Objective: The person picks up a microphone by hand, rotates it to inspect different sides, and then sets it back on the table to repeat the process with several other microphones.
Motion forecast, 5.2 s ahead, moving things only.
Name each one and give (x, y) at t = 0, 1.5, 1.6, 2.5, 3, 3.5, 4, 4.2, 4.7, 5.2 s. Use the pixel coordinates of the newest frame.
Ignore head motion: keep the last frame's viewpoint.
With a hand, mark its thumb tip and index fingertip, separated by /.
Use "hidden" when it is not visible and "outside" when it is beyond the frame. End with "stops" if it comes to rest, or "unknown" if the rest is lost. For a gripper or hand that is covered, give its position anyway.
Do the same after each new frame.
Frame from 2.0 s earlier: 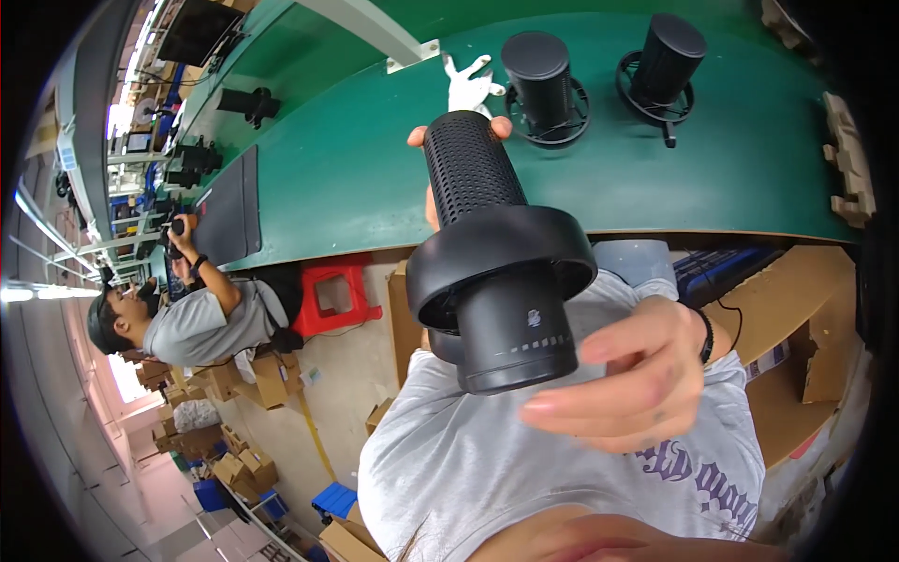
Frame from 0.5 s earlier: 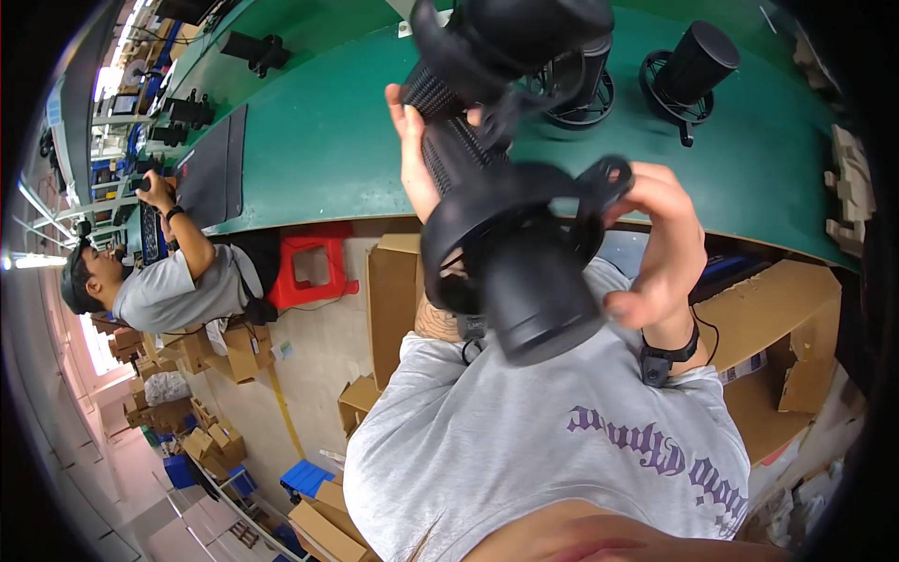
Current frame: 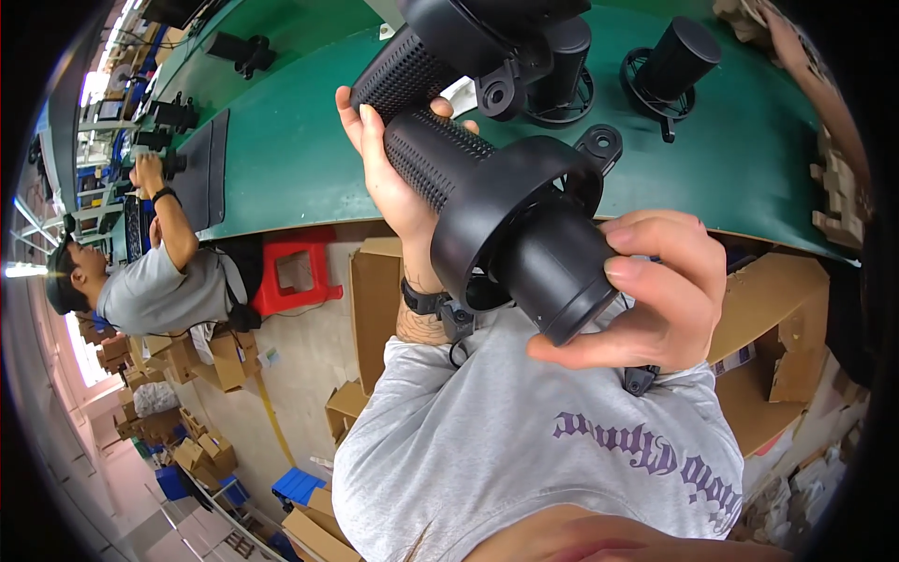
black microphone with shock mount: (457, 42) (337, 51) (339, 53) (717, 55) (760, 67) (760, 56) stops
black microphone with shock mount: (503, 222) (436, 262) (430, 263) (648, 93) (730, 83) (752, 98) (775, 116) stops
black microphone with shock mount: (174, 114) (174, 114) (174, 114) (174, 114) (174, 114) (174, 114) (174, 114) (174, 114) (174, 114) (194, 67)
black microphone with shock mount: (242, 53) (242, 53) (242, 53) (242, 53) (242, 53) (242, 53) (242, 53) (242, 53) (242, 53) (362, 75)
left hand: (353, 121)/(347, 88) (361, 122)/(370, 91) (362, 120)/(372, 89) (722, 23)/(730, 6) unknown
right hand: (532, 341)/(622, 258) (619, 349)/(622, 395) (622, 329)/(634, 372) (759, 194)/(768, 185) (757, 188)/(759, 182) (756, 182)/(757, 175) (514, 47)/(491, 24) (266, 14)/outside (234, 29)/(206, 31) outside

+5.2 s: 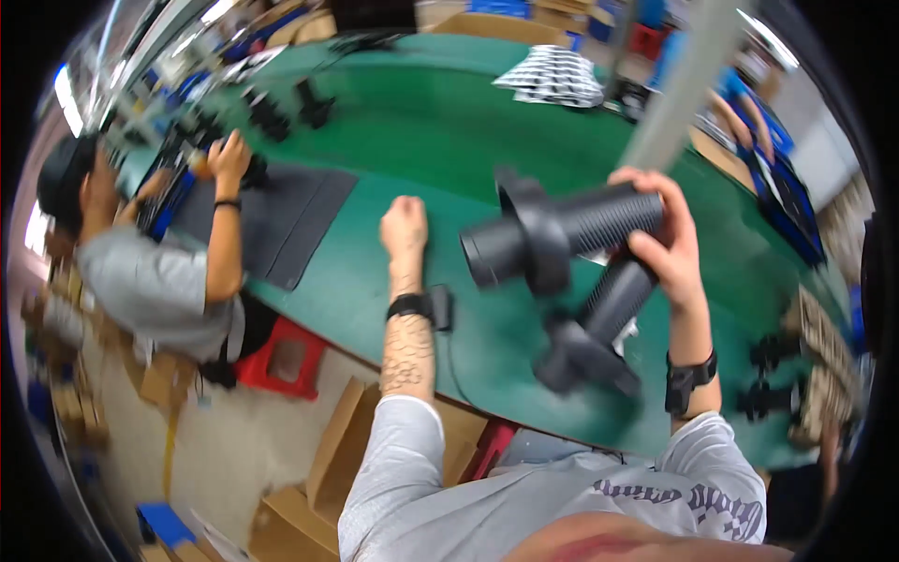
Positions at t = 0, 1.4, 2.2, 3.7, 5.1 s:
black microphone with shock mount: (555, 235) (725, 456) (722, 464) (777, 369) (776, 382)
black microphone with shock mount: (597, 330) (658, 516) (657, 533) (684, 447) (686, 467)
left hand: (415, 197)/(411, 201) (686, 498)/(734, 474) (681, 506)/(707, 530) (693, 513)/(737, 450) (685, 519)/(681, 534)
right hand: (627, 236)/(627, 178) (742, 452)/(757, 395) (745, 457)/(755, 394) (768, 421)/(771, 394) (765, 417)/(765, 418)

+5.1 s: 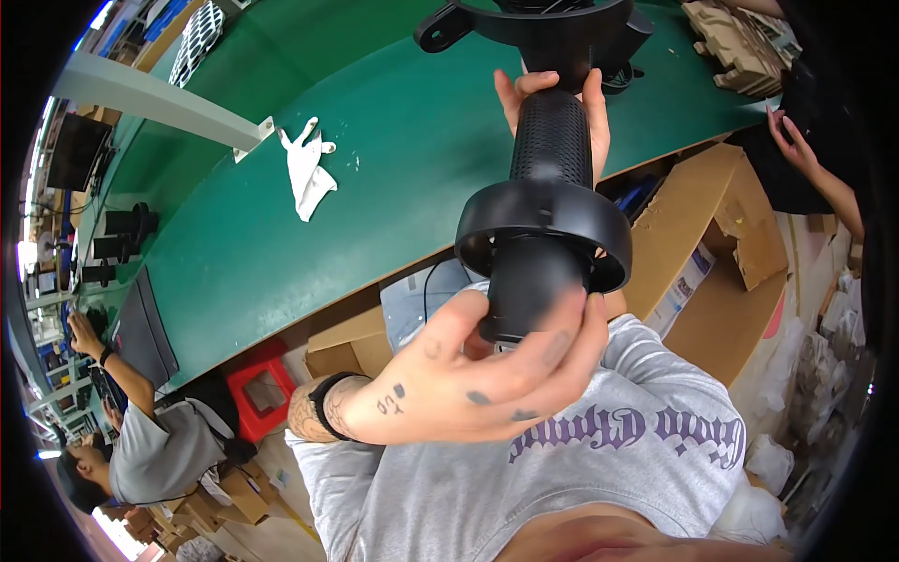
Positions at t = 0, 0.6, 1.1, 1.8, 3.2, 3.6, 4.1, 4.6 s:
black microphone with shock mount: (555, 21) (536, 46) (424, 54) (529, 105) (558, 144) (576, 144) (537, 88) (532, 93)
black microphone with shock mount: (545, 218) (545, 241) (500, 140) (400, 184) (335, 180) (342, 181) (315, 195) (325, 201)
left hand: (520, 323)/(544, 346) (493, 351)/(520, 341) (466, 240)/(434, 195) (376, 245)/(460, 221) (386, 246)/(348, 225) (383, 245)/(346, 224) (350, 251)/(328, 237) (342, 263)/(340, 246)
right hand: (604, 76)/(586, 74) (573, 87)/(537, 73) (513, 7)/outside (605, 1)/(587, 12) (557, 60)/(512, 64) (573, 59)/(518, 46) (522, 20)/(542, 19) (536, 24)/(545, 22)

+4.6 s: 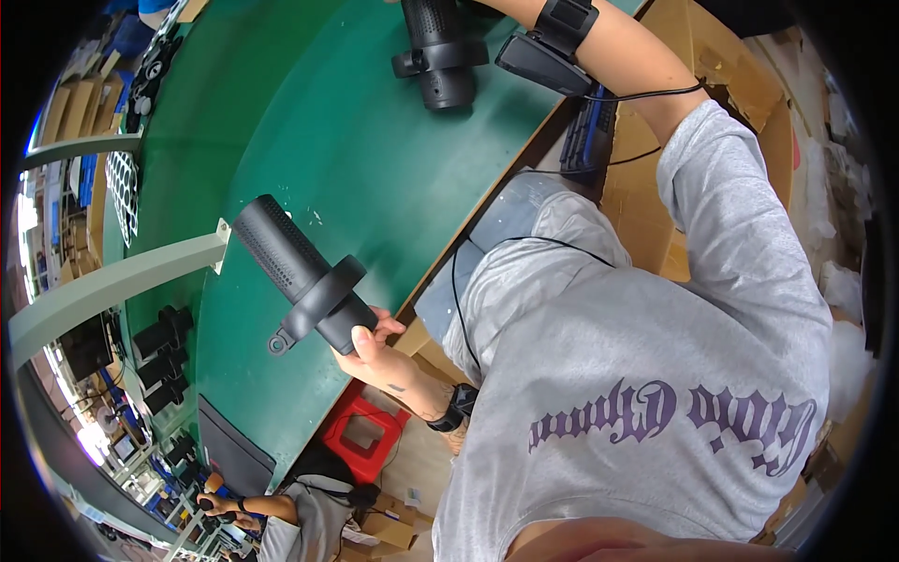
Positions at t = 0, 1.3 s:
black microphone with shock mount: (440, 49) (329, 74)
black microphone with shock mount: (306, 277) (293, 335)
left hand: (352, 326)/(345, 304) (339, 388)/(318, 338)
right hand: outside (299, 46)/(289, 7)

